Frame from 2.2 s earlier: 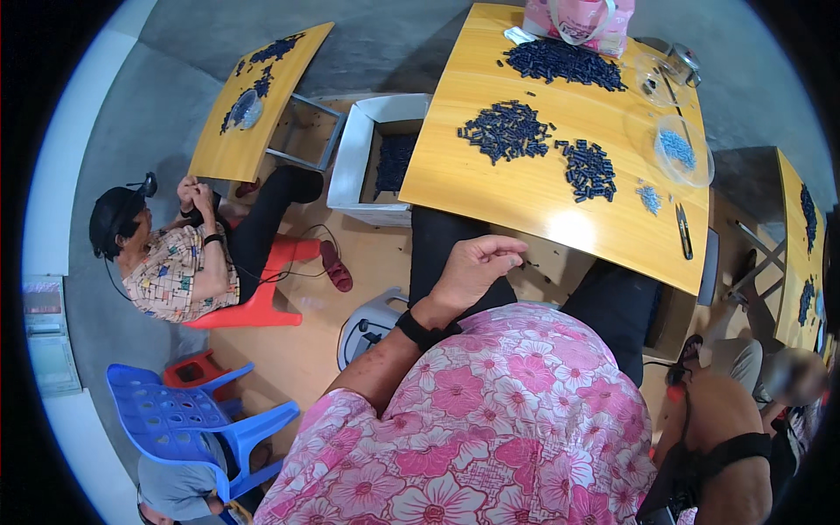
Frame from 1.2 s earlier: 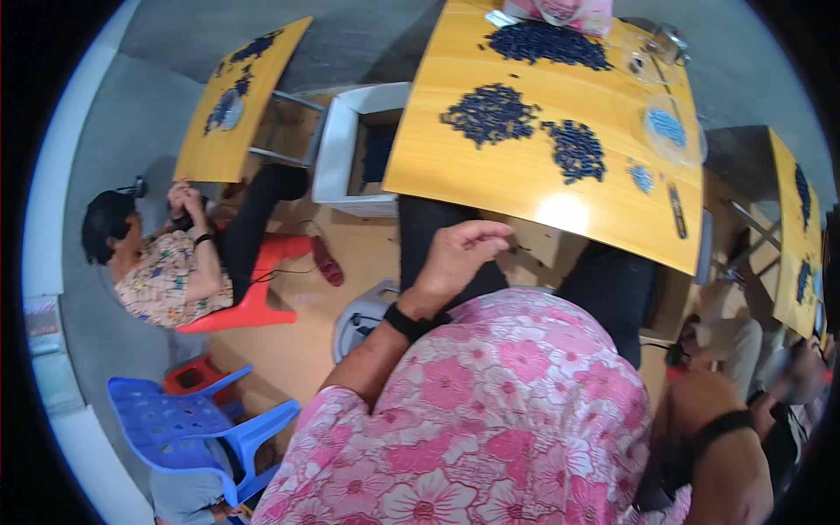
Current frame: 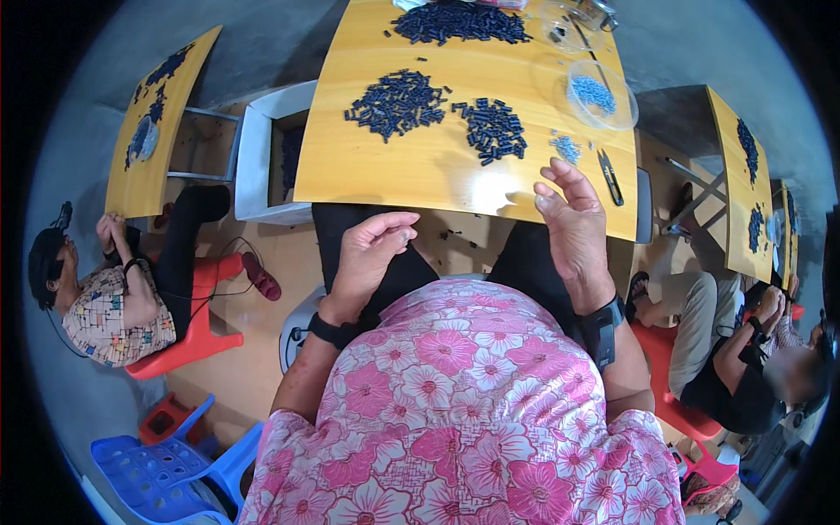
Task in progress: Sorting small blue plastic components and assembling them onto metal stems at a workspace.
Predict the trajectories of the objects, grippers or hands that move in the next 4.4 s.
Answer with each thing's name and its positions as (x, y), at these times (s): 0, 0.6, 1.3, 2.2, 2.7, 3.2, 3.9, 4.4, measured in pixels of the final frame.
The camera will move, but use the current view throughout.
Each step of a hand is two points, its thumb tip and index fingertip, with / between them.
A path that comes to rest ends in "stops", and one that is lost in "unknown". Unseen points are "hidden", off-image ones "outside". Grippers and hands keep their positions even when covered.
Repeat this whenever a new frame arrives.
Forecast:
dark blue plastic sleeve: hidden hidden (489, 164) (495, 184) (480, 206) (473, 206) (471, 211) (481, 214)
left hand: (407, 233)/(414, 217) (425, 218)/(432, 205) (423, 221)/(431, 208) (456, 216)/(464, 203) (470, 213)/(474, 209) (465, 216)/(471, 208) (469, 221)/(472, 219) (476, 222)/(480, 218)
right hand: (542, 198)/(550, 163) (493, 178)/(489, 166) (501, 174)/(492, 164) (499, 194)/(495, 185) (481, 211)/(480, 201) (483, 211)/(478, 201) (481, 214)/(478, 206) (580, 178)/(581, 170)

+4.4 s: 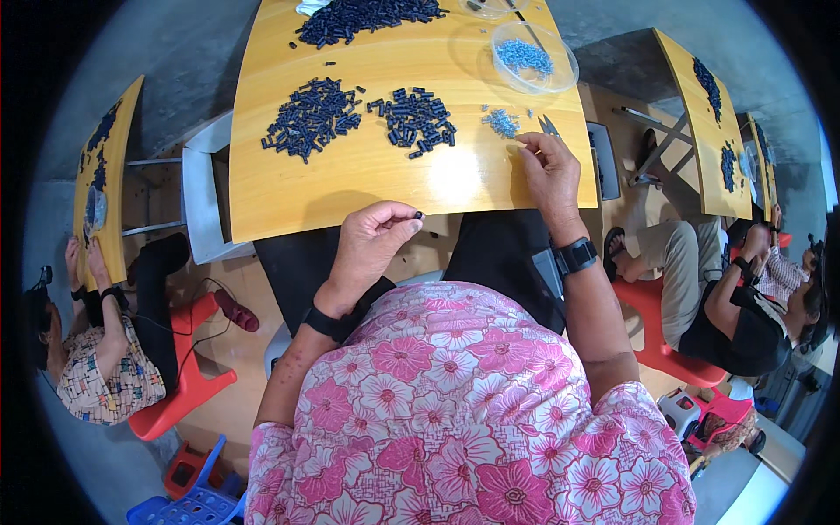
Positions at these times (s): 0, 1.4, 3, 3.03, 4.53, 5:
dark blue plastic sleeve: (419, 215) (416, 216) (420, 218) (419, 218) (408, 214) (398, 204)
left hand: (415, 225)/(418, 220) (412, 225)/(416, 220) (416, 227)/(420, 220) (417, 226)/(421, 219) (406, 221)/(409, 213) (397, 213)/(402, 211)
right hand: (524, 151)/(523, 142) (513, 150)/(509, 143) (494, 165)/(489, 162) (486, 169)/(482, 166) (425, 219)/(396, 206) (418, 215)/(402, 200)

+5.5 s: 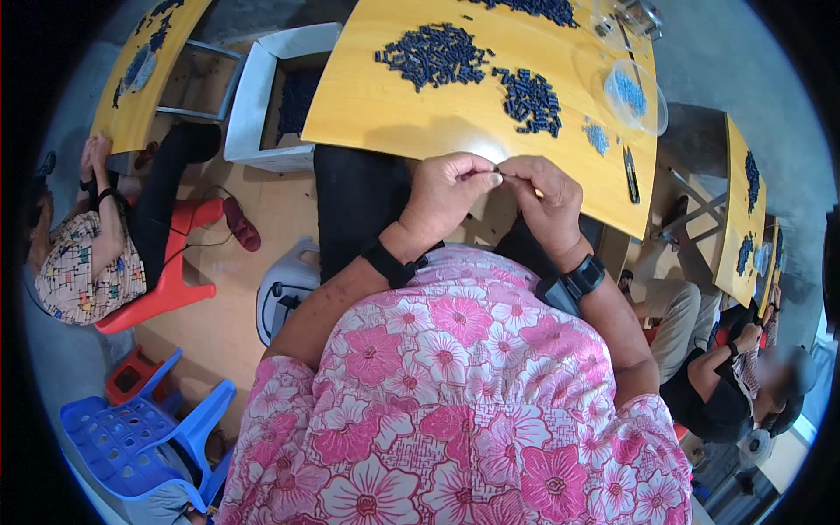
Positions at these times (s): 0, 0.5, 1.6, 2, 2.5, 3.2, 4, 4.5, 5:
dark blue plastic sleeve: (496, 169) (466, 155) (465, 159) (484, 171) (497, 182) (498, 183) (496, 187) (497, 180) (492, 174)
dark blue plastic cap: hidden hidden (483, 132) (506, 162) (508, 178) (505, 183) (501, 184) (501, 176) (494, 171)
left hand: (493, 181)/(495, 177) (463, 161)/(463, 154) (462, 166)/(464, 159) (481, 182)/(481, 173) (491, 192)/(493, 181) (493, 191)/(492, 182) (491, 195)/(488, 186) (488, 190)/(490, 183) (484, 182)/(490, 176)
right hand: (509, 185)/(505, 172) (486, 123)/(474, 110) (479, 143)/(480, 131) (513, 171)/(506, 159) (516, 181)/(513, 170) (513, 187)/(511, 173) (507, 192)/(505, 177) (508, 181)/(501, 162) (507, 177)/(495, 163)

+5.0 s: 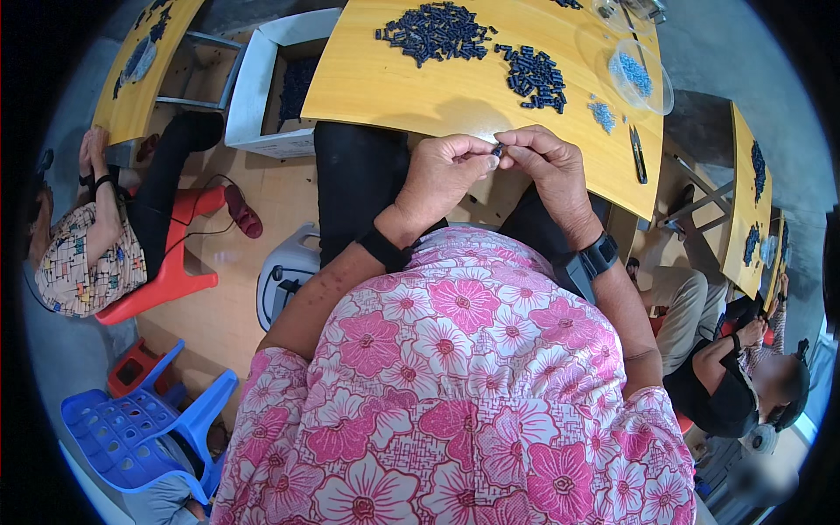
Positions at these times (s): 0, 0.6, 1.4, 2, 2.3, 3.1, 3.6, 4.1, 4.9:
dark blue plastic sleeve: (496, 151) (494, 154) (495, 143) (490, 132) hidden hidden hidden hidden (498, 143)
dark blue plastic cap: (499, 147) (497, 150) (497, 141) (493, 130) hidden hidden hidden hidden (499, 141)
left hand: (488, 158)/(494, 153) (491, 160)/(496, 157) (490, 150)/(494, 147) (482, 137)/(479, 130) (476, 136)/(475, 132) (476, 134)/(472, 121) (481, 134)/(472, 108) (482, 131)/(474, 109) (497, 153)/(498, 155)
right hand: (512, 154)/(499, 139) (505, 158)/(496, 143) (505, 151)/(496, 133) (506, 131)/(496, 117) (481, 84)/(468, 64) (425, 100)/(425, 83) (418, 116)/(423, 88) (416, 123)/(425, 93) (504, 159)/(493, 135)

